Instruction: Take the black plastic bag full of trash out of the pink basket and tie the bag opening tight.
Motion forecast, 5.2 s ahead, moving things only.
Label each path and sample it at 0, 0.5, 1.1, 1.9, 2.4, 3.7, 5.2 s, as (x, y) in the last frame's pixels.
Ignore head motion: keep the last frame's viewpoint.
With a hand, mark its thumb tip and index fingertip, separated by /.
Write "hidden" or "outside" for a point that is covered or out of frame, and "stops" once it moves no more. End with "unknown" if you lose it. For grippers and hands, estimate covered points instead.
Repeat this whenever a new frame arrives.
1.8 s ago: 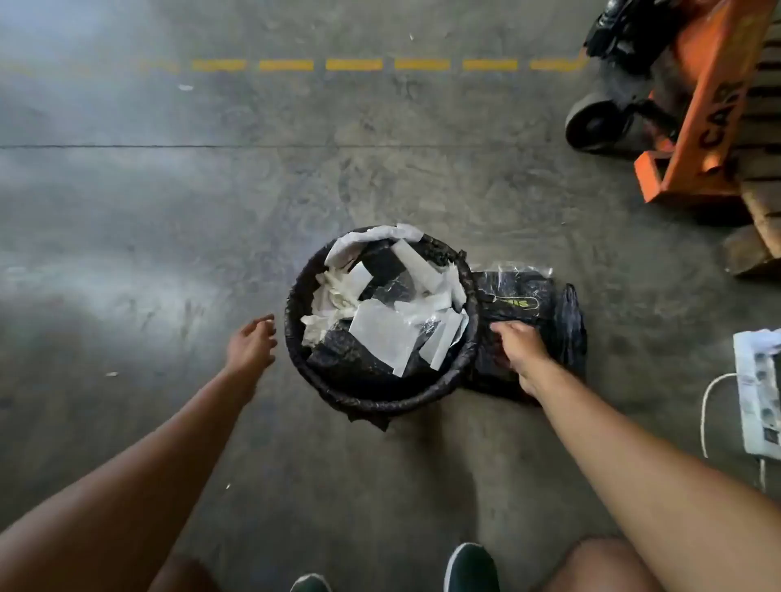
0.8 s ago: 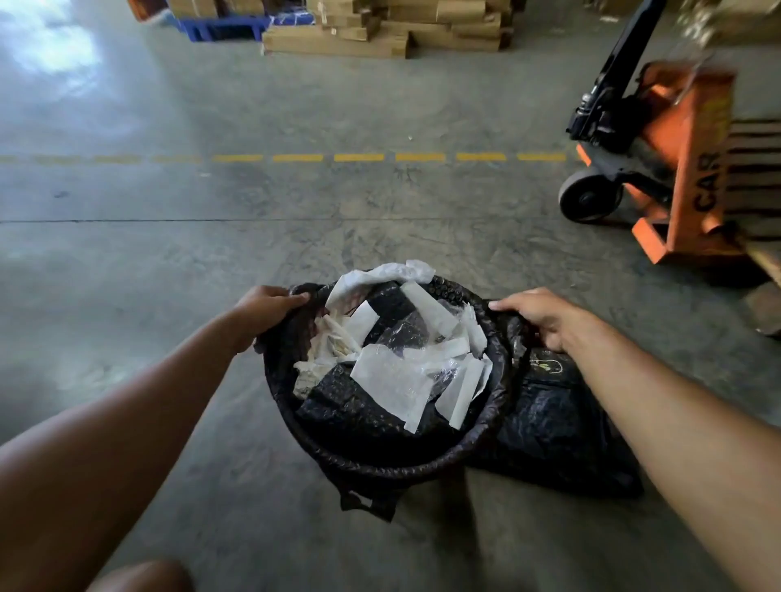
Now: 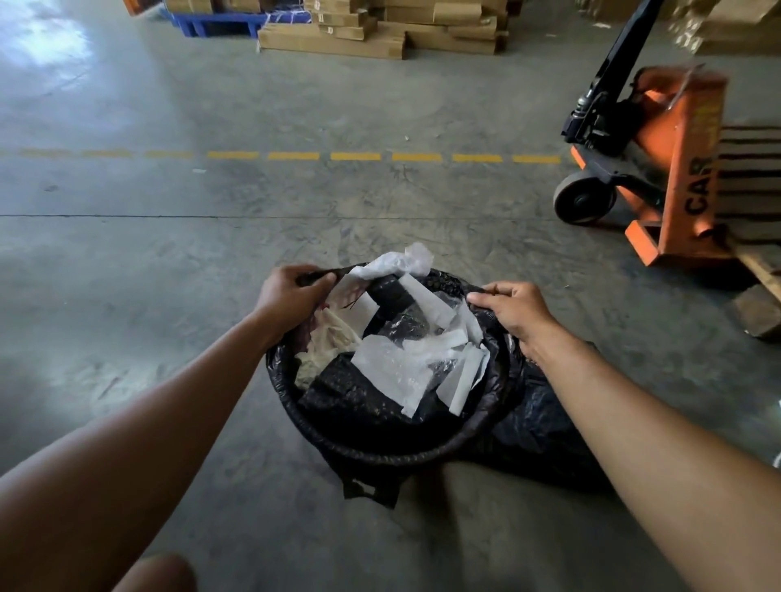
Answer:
black plastic bag full of trash: (390, 364) (392, 363) (389, 372) (398, 360) (398, 366) (384, 380) (395, 381)
left hand: (336, 273)/(337, 275) (305, 298)/(289, 293) (230, 369)/(244, 385) (292, 271)/(305, 273) (381, 325)/(379, 262) (381, 266)/(405, 306) (346, 344)/(331, 351)
right hand: (464, 297)/(470, 296) (490, 315)/(501, 313) (514, 426)/(517, 447) (510, 319)/(532, 307) (483, 290)/(472, 275) (429, 346)/(435, 342) (458, 358)/(453, 354)

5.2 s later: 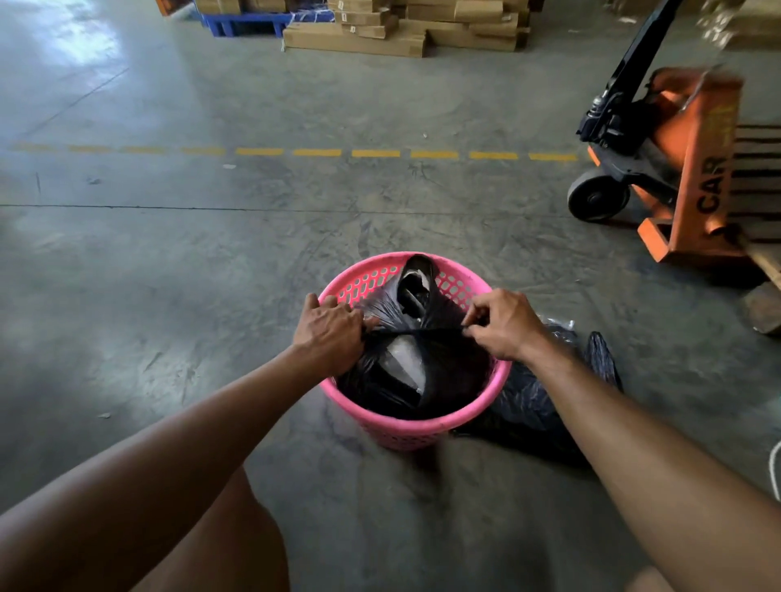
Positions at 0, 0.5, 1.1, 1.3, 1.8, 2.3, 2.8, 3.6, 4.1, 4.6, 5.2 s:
black plastic bag full of trash: (412, 354) (415, 356) (411, 355) (415, 356) (414, 363) (409, 359) (396, 360) (409, 363) (411, 354) stops
left hand: (371, 321)/(356, 328) (373, 278)/(408, 305) (388, 297)/(374, 305) (400, 293)/(405, 287) (434, 296)/(440, 310) (397, 286)/(419, 306) (437, 311)/(431, 296) (408, 315)/(407, 310) (385, 323)/(379, 322) (351, 318)/(340, 286) (368, 332)/(371, 301)
right hand: (468, 335)/(464, 331) (471, 340)/(472, 334) (478, 340)/(477, 335) (469, 317)/(472, 313) (435, 308)/(436, 284) (443, 325)/(443, 321) (404, 340)/(421, 327) (422, 325)/(425, 305) (443, 329)/(442, 325) (499, 307)/(511, 293) (499, 326)/(499, 316)

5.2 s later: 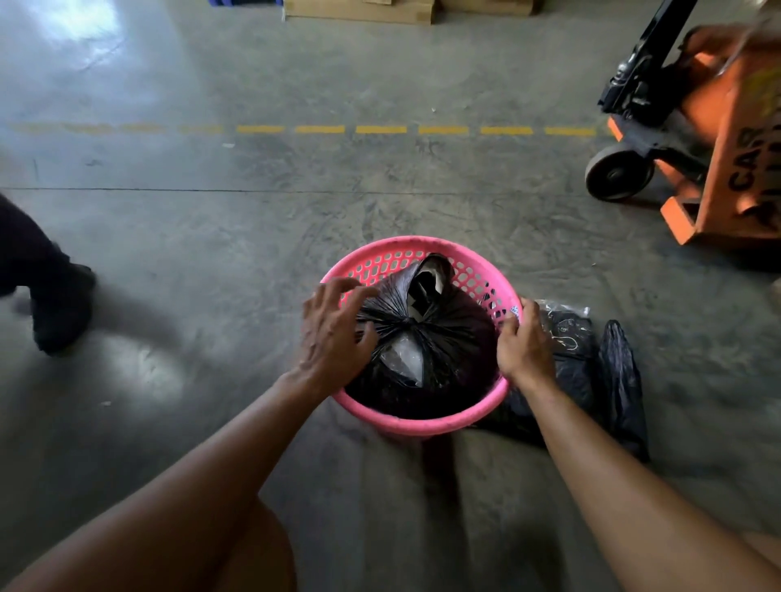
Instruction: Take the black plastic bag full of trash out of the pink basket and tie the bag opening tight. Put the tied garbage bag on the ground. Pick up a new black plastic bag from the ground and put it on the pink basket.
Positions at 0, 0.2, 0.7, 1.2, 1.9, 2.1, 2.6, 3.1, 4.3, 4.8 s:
black plastic bag full of trash: (421, 345) (430, 347) (431, 330) (407, 151) (30, 391) (47, 507) outside outside outside hidden
left hand: (368, 325)/(371, 290) (411, 339)/(416, 312) (400, 285)/(412, 264) (308, 30)/outside outside outside outside outside outside (349, 434)/(358, 407)
right hand: (510, 317)/(511, 306) (512, 317)/(512, 306) (519, 313)/(512, 311) (556, 236)/(533, 242) (124, 271)/(170, 284) (124, 383)/(178, 372) (98, 505)/(160, 478) outside (10, 378)/(25, 377) (428, 301)/(431, 307)

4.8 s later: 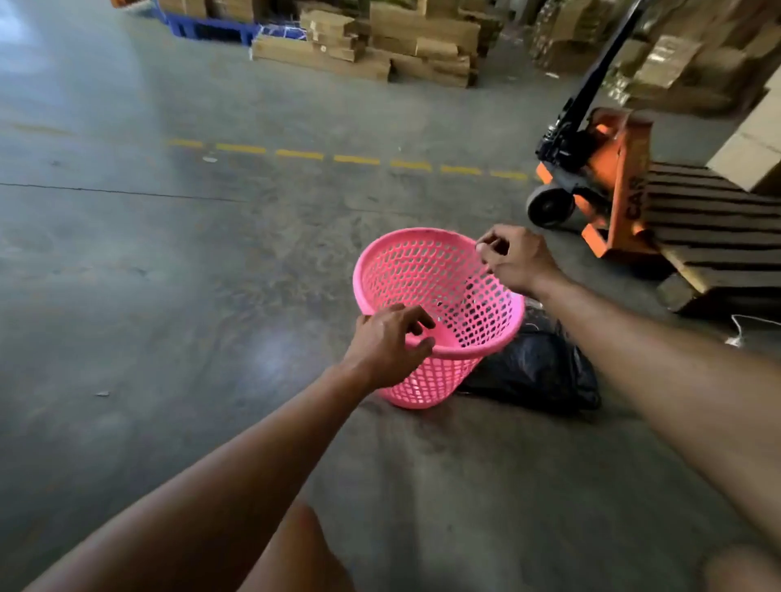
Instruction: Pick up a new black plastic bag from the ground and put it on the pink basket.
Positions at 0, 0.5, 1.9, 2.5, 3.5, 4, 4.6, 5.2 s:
empty black plastic bag: (535, 369) (535, 369) (560, 180) (471, 271) (452, 301) (452, 296) (464, 294) (463, 291)
pink plastic basket: (436, 315) (456, 304) (474, 294) stops
left hand: (430, 343)/(428, 329) (486, 362)/(461, 359) (501, 216)/(523, 235) (395, 272)/(393, 269) (420, 310)/(421, 306) (452, 282)/(419, 291) (430, 229)/(418, 232) (348, 282)/(368, 286)
right hand: (477, 251)/(476, 258) (554, 373)/(583, 385) (594, 176)/(585, 172) (520, 277)/(529, 277) (445, 268)/(469, 257) (457, 269)/(450, 263) (532, 248)/(536, 241) (552, 279)/(550, 267)

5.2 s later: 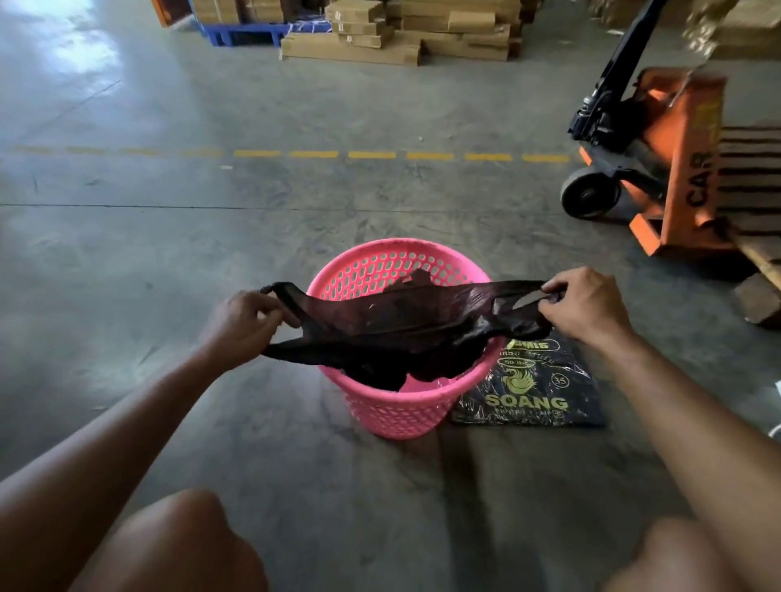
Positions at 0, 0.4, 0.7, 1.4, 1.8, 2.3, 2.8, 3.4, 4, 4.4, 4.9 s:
empty black plastic bag: (409, 327) (404, 332) (411, 345) (405, 349) (387, 343) (392, 355) (379, 374) (377, 368) (396, 378) (383, 374) (386, 367)
pink plastic basket: (403, 342) (403, 342) (403, 342) (403, 342) (403, 342) (403, 342) (403, 342) (403, 342) (380, 377) stops
left hand: (279, 315)/(300, 320) (302, 353)/(285, 313) (304, 386)/(287, 335) (305, 341)/(306, 309) (258, 292)/(268, 299) (336, 297)/(324, 278) (278, 292)/(253, 273) (321, 283)/(306, 294) (313, 304)/(323, 319) (266, 333)/(285, 332) (292, 382)/(300, 374)
right hand: (542, 305)/(542, 287) (560, 331)/(538, 335) (553, 321)/(581, 327) (504, 333)/(507, 319) (519, 269)/(513, 278) (439, 339)/(448, 321) (441, 340)/(446, 331) (453, 288)/(460, 291) (432, 294)/(436, 302) (460, 305)/(450, 324) (462, 313)/(470, 328)

